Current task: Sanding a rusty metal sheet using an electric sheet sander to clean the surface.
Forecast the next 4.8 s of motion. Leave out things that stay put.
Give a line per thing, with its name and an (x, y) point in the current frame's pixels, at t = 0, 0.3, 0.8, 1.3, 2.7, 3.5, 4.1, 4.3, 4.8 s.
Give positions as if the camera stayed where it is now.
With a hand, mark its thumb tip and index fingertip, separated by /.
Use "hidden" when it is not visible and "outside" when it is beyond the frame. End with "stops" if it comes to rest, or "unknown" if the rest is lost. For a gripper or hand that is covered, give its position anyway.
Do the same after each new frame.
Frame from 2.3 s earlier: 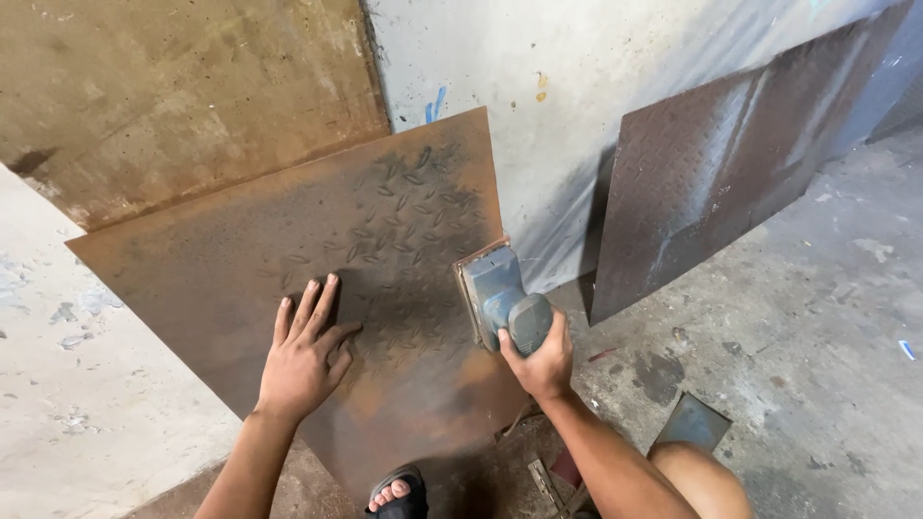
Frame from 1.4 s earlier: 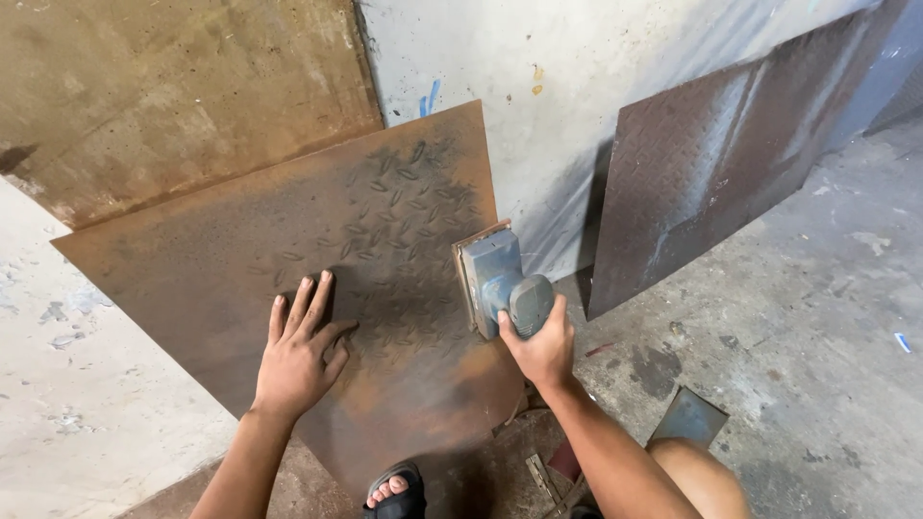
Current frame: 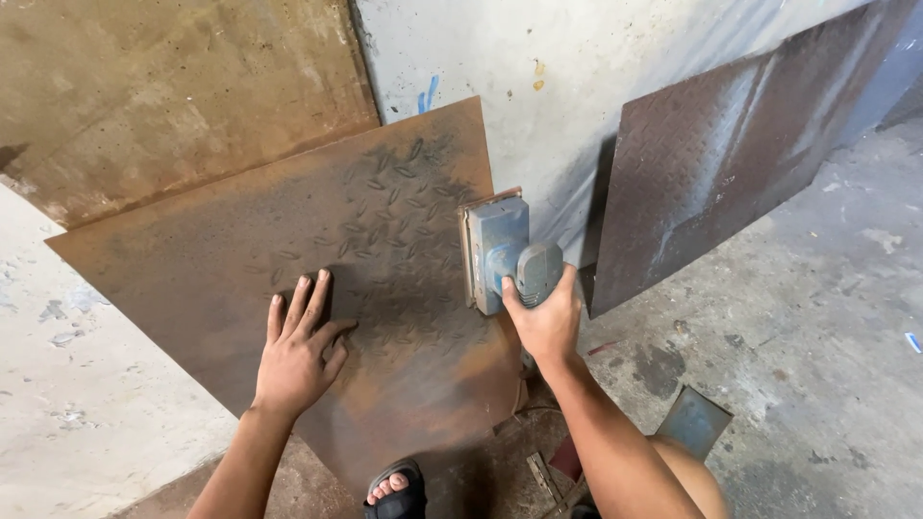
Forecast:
blue-gray electric sheet sander: (508, 257) (509, 251) (513, 236) (513, 213) (554, 84) (669, 253) (668, 254) (681, 252) (669, 253)
left hand: (342, 342)/(352, 323) (342, 339)/(353, 323) (344, 336)/(350, 323) (344, 331)/(347, 321) (353, 339)/(349, 317) (434, 295)/(428, 237) (496, 246)/(493, 184) (495, 276)/(501, 217) (477, 192)/(481, 124)
right hand: (507, 277)/(554, 262) (507, 272)/(554, 256) (512, 257)/(560, 245) (514, 230)/(561, 219) (560, 69)/(600, 91) (697, 255)/(714, 261) (687, 247)/(708, 262) (702, 248)/(719, 263) (685, 245)/(707, 259)

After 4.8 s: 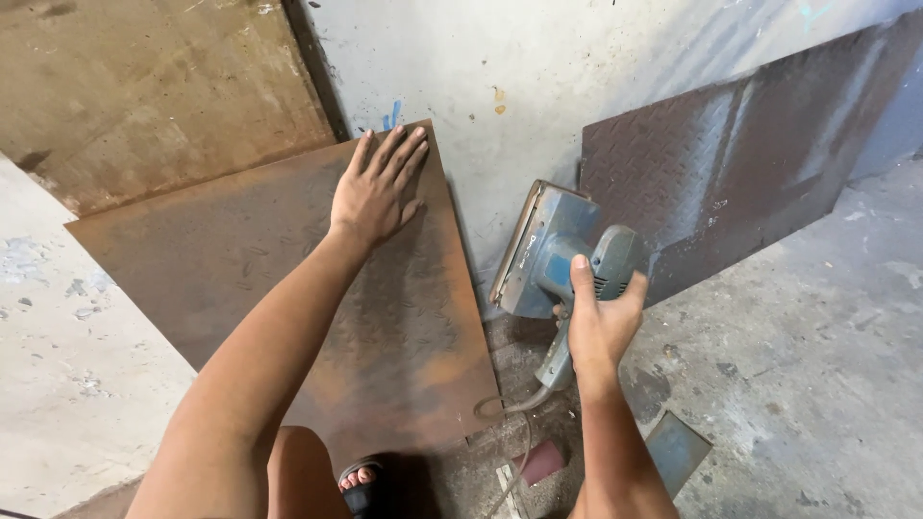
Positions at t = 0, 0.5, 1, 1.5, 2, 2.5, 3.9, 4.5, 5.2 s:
blue-gray electric sheet sander: (568, 261) (550, 263) (517, 267) (480, 269) (462, 266) (437, 261) (421, 233) (426, 222) (412, 232)
left hand: (422, 204)/(424, 145) (394, 222)/(383, 160) (354, 230)/(333, 166) (345, 236)/(325, 171) (291, 256)/(261, 196) (413, 322)/(392, 249) (455, 231)/(451, 218) (460, 220)/(455, 208) (444, 227)/(440, 215)
right hand: (575, 252)/(608, 268) (578, 261)/(607, 274) (530, 255)/(562, 269) (485, 261)/(517, 270) (469, 262)/(509, 264) (432, 276)/(478, 264) (425, 277)/(463, 245) (433, 262)/(470, 233) (424, 270)/(450, 240)

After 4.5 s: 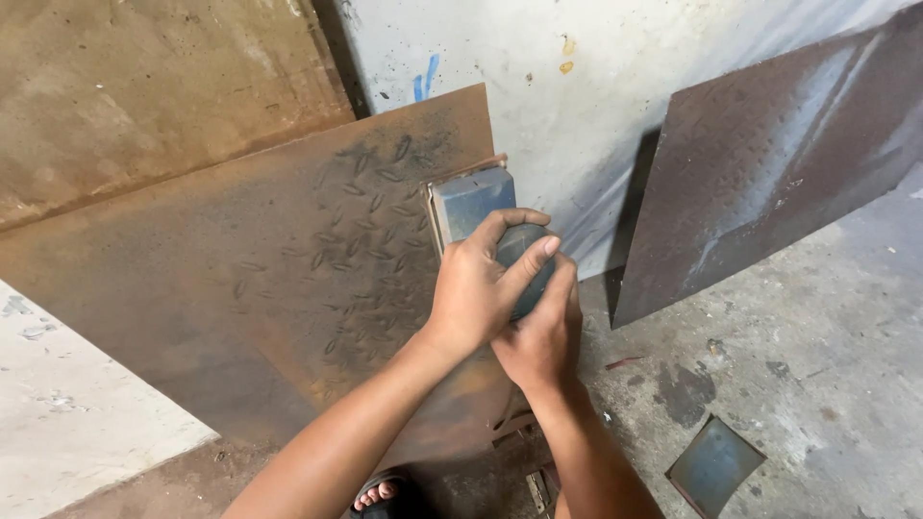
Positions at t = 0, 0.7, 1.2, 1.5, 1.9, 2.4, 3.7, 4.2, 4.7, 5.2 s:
blue-gray electric sheet sander: (490, 239) (473, 257) (487, 256) (489, 256) (503, 247) (506, 239) (483, 197) (436, 186) (425, 186) (417, 190)
left hand: (553, 249)/(538, 225) (532, 263)/(520, 239) (550, 266)/(535, 239) (551, 275)/(537, 244) (572, 272)/(554, 232) (574, 274)/(553, 222) (538, 220)/(536, 179) (483, 210)/(488, 171) (470, 213)/(476, 183) (462, 221)/(466, 196)
right hand: (493, 289)/(546, 251) (483, 303)/(523, 264) (490, 293)/(535, 259) (492, 295)/(537, 264) (509, 285)/(555, 257) (554, 272)/(549, 248) (501, 224)/(546, 212) (474, 217)/(503, 197) (453, 232)/(499, 199) (445, 248)/(489, 207)

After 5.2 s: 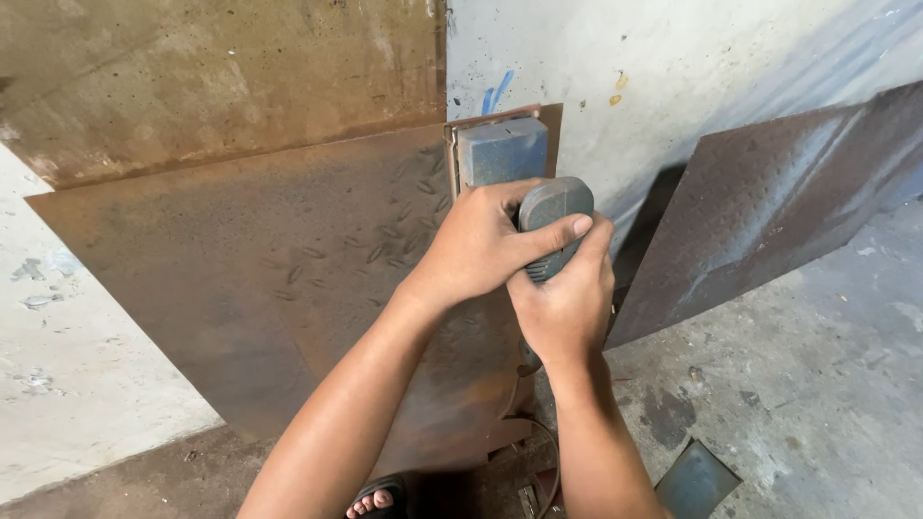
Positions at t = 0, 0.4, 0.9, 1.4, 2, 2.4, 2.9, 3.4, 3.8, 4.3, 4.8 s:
blue-gray electric sheet sander: (516, 196) (497, 201) (461, 212) (400, 230) (419, 231) (476, 221) (528, 211) (478, 219) (396, 241) (409, 234) (489, 225)
left hand: (582, 229)/(573, 207) (560, 239)/(548, 214) (520, 257)/(514, 232) (449, 277)/(469, 252) (471, 275)/(467, 272) (539, 261)/(521, 249) (600, 235)/(572, 226) (544, 264)/(529, 225) (447, 303)/(433, 268) (461, 287)/(464, 251) (555, 272)/(537, 236)
right hand: (524, 255)/(573, 220) (505, 260)/(556, 222) (449, 267)/(521, 231) (363, 300)/(465, 234) (384, 301)/(482, 233) (457, 276)/(531, 245) (513, 252)/(579, 238) (456, 272)/(535, 240) (353, 321)/(459, 243) (367, 313)/(471, 234) (464, 279)/(541, 245)

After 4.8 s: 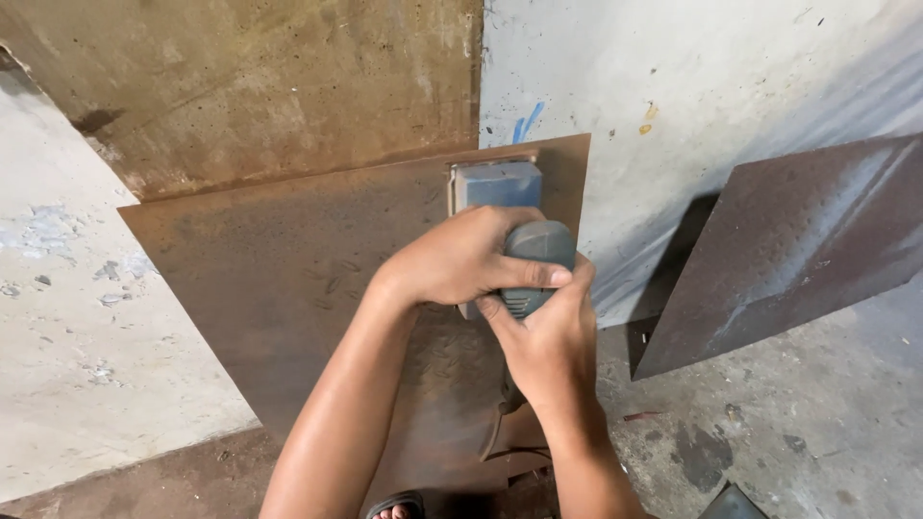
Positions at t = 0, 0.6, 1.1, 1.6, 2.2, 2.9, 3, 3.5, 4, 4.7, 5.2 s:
blue-gray electric sheet sander: (509, 239) (546, 228) (479, 240) (407, 256) (381, 272) (401, 265) (416, 261) (476, 250) (517, 243) (441, 257) (398, 262)
left hand: (568, 284)/(554, 251) (605, 260)/(575, 252) (531, 279)/(518, 264) (442, 295)/(454, 283) (410, 316)/(424, 301) (431, 299)/(432, 293) (450, 296)/(452, 284) (526, 281)/(516, 261) (580, 272)/(555, 245) (487, 289)/(480, 267) (427, 293)/(443, 272)
right hand: (484, 289)/(560, 261) (522, 270)/(590, 251) (450, 297)/(533, 254) (356, 337)/(459, 262) (332, 347)/(429, 276) (359, 337)/(448, 266) (382, 329)/(464, 259) (454, 301)/(530, 255) (495, 297)/(565, 260) (417, 311)/(491, 262) (367, 328)/(447, 264)

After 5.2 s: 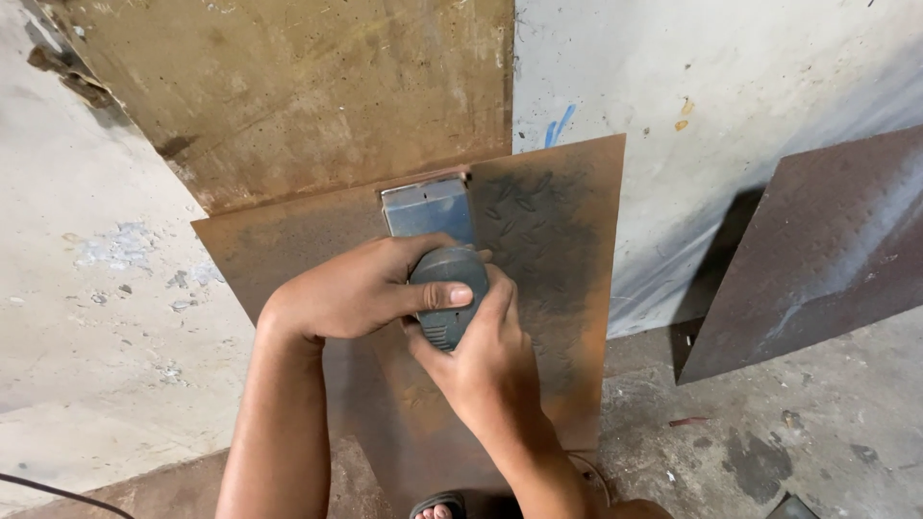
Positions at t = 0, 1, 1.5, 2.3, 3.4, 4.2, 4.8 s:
blue-gray electric sheet sander: (437, 264) (574, 234) (541, 237) (426, 267) (546, 244) (520, 244) (406, 266)
left hand: (466, 291)/(479, 273) (632, 270)/(599, 236) (599, 268)/(571, 248) (471, 291)/(460, 283) (615, 276)/(578, 251) (585, 270)/(554, 248) (462, 305)/(438, 284)
right hand: (409, 327)/(483, 266) (555, 280)/(621, 257) (532, 291)/(589, 258) (399, 335)/(470, 270) (533, 300)/(593, 267) (512, 290)/(567, 254) (385, 338)/(452, 277)

